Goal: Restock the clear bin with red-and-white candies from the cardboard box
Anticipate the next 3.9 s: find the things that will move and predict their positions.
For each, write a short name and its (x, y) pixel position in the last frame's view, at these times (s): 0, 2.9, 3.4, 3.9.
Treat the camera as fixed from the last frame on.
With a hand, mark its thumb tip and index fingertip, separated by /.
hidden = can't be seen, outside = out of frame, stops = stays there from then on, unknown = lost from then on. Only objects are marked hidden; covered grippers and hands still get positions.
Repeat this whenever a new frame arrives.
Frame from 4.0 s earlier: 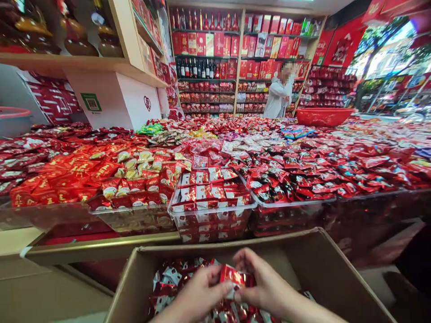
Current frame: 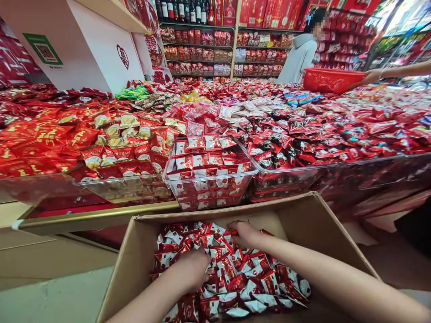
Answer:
right hand: (234, 240)/(229, 233) (203, 226)/(205, 231) unknown

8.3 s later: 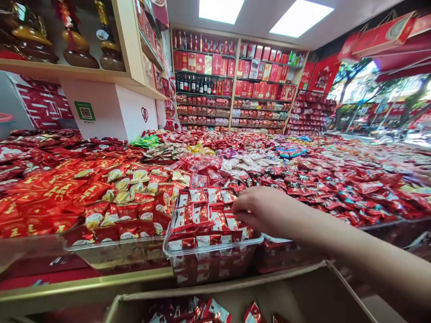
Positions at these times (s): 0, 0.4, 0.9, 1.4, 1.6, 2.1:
right hand: (240, 220)/(241, 227) (232, 205)/(234, 209) (253, 271)/(251, 285) unknown

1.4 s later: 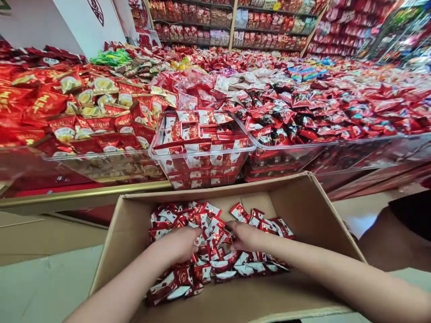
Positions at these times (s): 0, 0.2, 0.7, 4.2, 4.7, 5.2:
left hand: (196, 249)/(202, 238) (197, 240)/(204, 229) (223, 238)/(216, 207) unknown

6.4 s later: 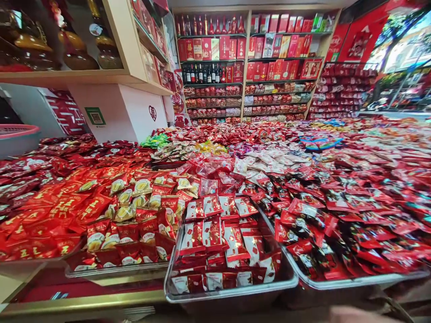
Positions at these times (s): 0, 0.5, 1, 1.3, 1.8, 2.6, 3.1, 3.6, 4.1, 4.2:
red-and-white candy packet: (226, 297) (200, 246) (193, 245) (203, 249) (184, 266) (192, 276) (193, 273) stops

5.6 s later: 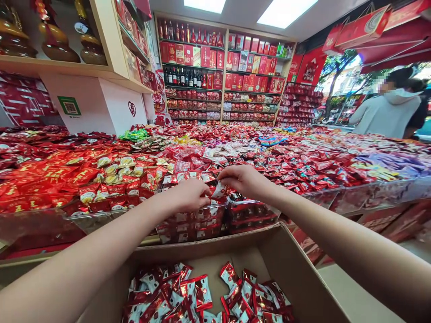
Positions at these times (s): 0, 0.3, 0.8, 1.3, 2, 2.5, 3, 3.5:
red-and-white candy packet: (219, 190) (217, 195) (215, 198) (221, 200) stops
left hand: (210, 200)/(208, 204) (205, 201)/(207, 206) (206, 201)/(207, 206) (197, 263)/(206, 247) (191, 271)/(194, 268) (193, 273)/(197, 270) (197, 276)/(199, 272) (210, 291)/(215, 278)
right hand: (224, 181)/(217, 182) (220, 185)/(213, 188) (220, 193)/(213, 192) (254, 275)/(249, 282) (242, 298)/(238, 296) (242, 288)/(237, 291) (238, 317)/(236, 312) (210, 287)/(217, 284)

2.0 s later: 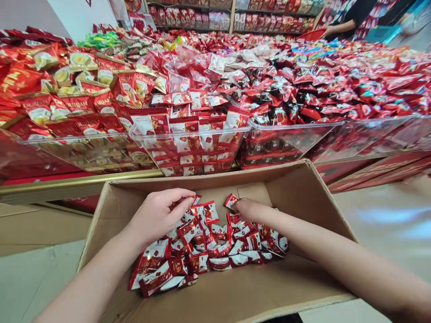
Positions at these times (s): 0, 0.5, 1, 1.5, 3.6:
left hand: (194, 202)/(198, 198) (197, 204)/(200, 200) (201, 206)/(203, 202) (218, 220)/(222, 208) unknown
right hand: (242, 218)/(238, 216) (243, 212)/(238, 214) (239, 231)/(237, 227) (217, 216)/(224, 213) (191, 110)/(193, 108)

